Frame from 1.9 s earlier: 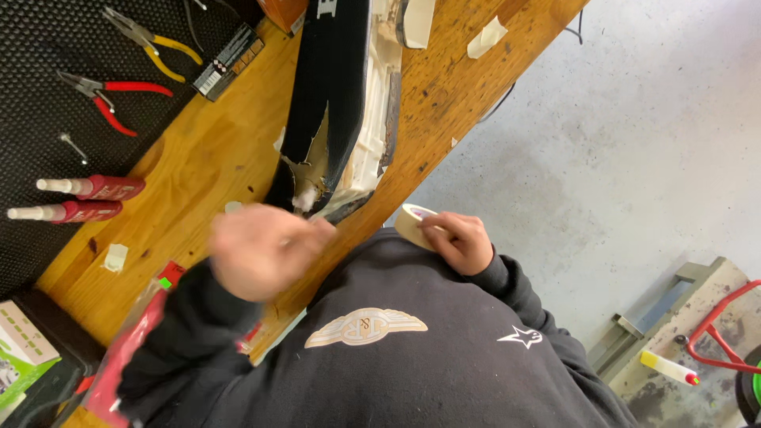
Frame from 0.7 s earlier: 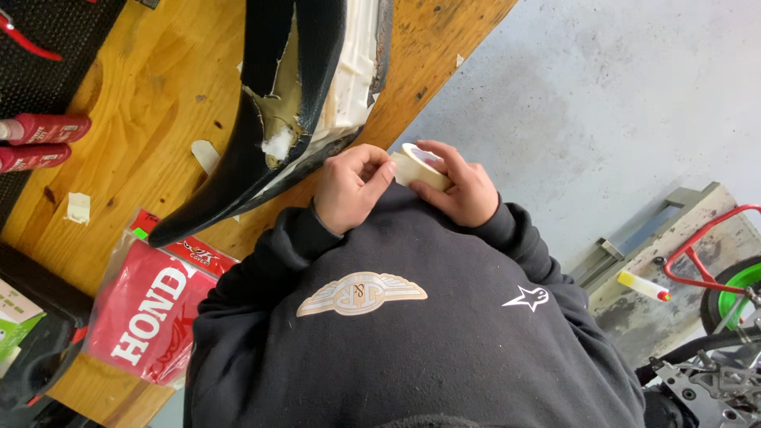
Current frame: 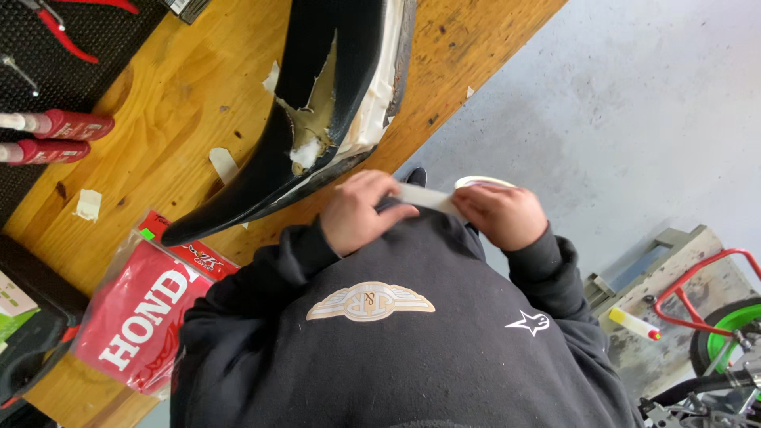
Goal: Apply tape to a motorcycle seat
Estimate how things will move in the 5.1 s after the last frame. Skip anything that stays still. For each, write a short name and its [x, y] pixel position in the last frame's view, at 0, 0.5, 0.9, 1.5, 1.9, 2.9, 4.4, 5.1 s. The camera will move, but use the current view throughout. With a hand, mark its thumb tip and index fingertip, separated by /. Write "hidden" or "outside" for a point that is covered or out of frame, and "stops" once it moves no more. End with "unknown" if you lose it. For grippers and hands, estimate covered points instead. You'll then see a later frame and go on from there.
roll of masking tape: [485, 194] [452, 185] [446, 128] [411, 118] stops
strip of masking tape: [422, 197] [411, 213] [390, 200] [371, 195] [329, 206] [312, 64] [332, 64] [338, 66]
left hand: [416, 210]/[397, 194] [426, 211]/[419, 217] [393, 198]/[396, 189] [371, 204]/[376, 185] [355, 225]/[316, 163] [292, 111]/[288, 116] [299, 108]/[286, 136] [297, 115]/[292, 134]
right hand: [458, 201]/[455, 194] [433, 211]/[426, 206] [427, 141]/[454, 106] [375, 202]/[376, 178] [336, 182]/[352, 183] [318, 5]/[357, 52] [345, 25]/[381, 33] [354, 28]/[383, 40]

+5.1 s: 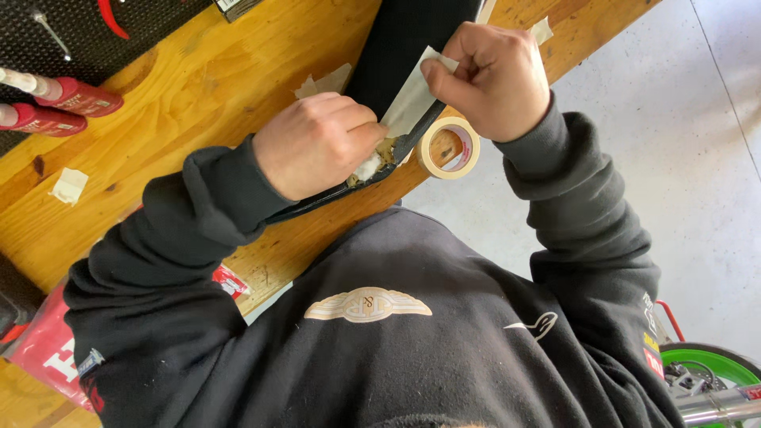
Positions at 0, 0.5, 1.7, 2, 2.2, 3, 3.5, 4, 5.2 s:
strip of masking tape: [415, 93] [412, 93] [403, 79] [397, 90] [395, 93] [397, 98] [399, 103] [400, 107] [396, 102]
left hand: [368, 129]/[361, 146] [379, 144]/[363, 142] [359, 129]/[364, 119] [367, 120]/[368, 123] [358, 112]/[366, 111] [367, 131]/[376, 131] [364, 137]/[371, 137] [371, 139]/[382, 130] [383, 93]/[386, 67]
right hand: [431, 64]/[458, 79] [429, 62]/[459, 75] [413, 28]/[450, 60] [402, 46]/[431, 72] [399, 54]/[426, 73] [395, 64]/[435, 77] [403, 61]/[440, 74] [408, 68]/[441, 65] [426, 45]/[457, 54]

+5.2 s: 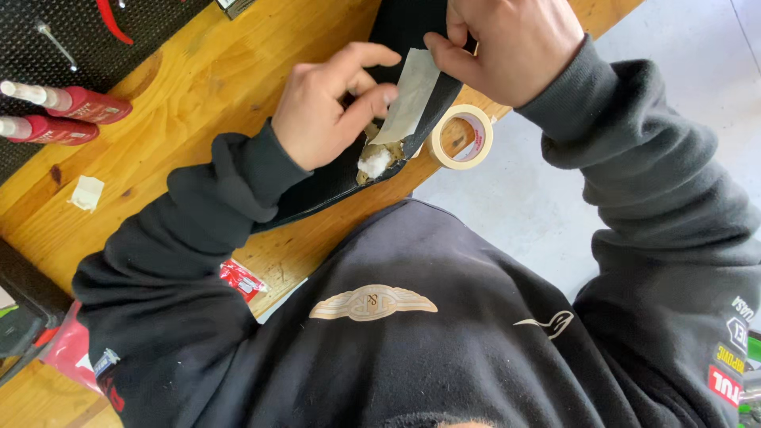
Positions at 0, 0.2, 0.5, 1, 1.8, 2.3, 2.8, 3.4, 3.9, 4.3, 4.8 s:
left hand: [394, 91]/[396, 63] [400, 93]/[400, 76] [404, 115]/[400, 89] [405, 127]/[423, 100] [404, 170]/[421, 157] [406, 141]/[409, 139] [393, 134]/[397, 119] [378, 137]/[387, 128] [379, 148]/[391, 126] [381, 147]/[380, 140] [397, 117]/[403, 108]
right hand: [436, 36]/[470, 43] [436, 38]/[468, 44] [436, 36]/[471, 47] [437, 35]/[467, 46] [438, 36]/[466, 47] [437, 36]/[464, 49] [429, 39]/[436, 33] [432, 136]/[408, 107] [437, 127]/[422, 92] [425, 146]/[407, 115] [427, 168]/[408, 140]

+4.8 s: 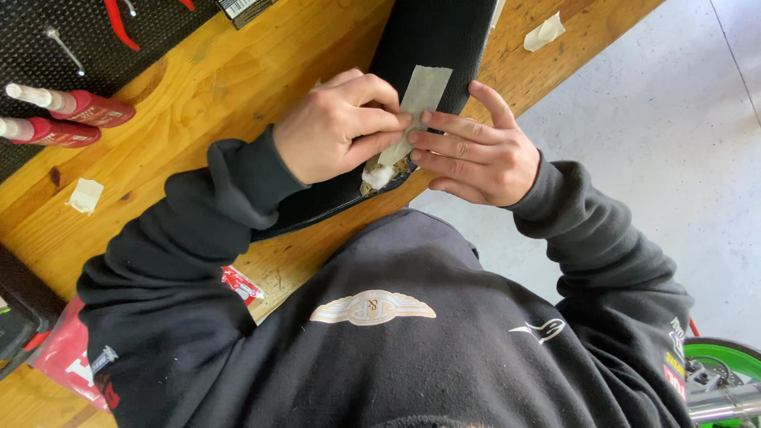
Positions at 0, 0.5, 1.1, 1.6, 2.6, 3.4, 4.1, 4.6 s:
left hand: [402, 132]/[408, 123] [404, 160]/[380, 169] [406, 130]/[426, 116] [403, 155]/[400, 159] [391, 163]/[385, 158] [384, 187]/[378, 173] [386, 189]/[379, 171] [383, 205]/[353, 156]
right hand: [430, 182]/[412, 153] [442, 137]/[431, 94] [453, 118]/[430, 93] [456, 117]/[433, 92] [457, 119]/[433, 92] [396, 201]/[378, 173] [397, 185]/[381, 163] [444, 183]/[447, 169]

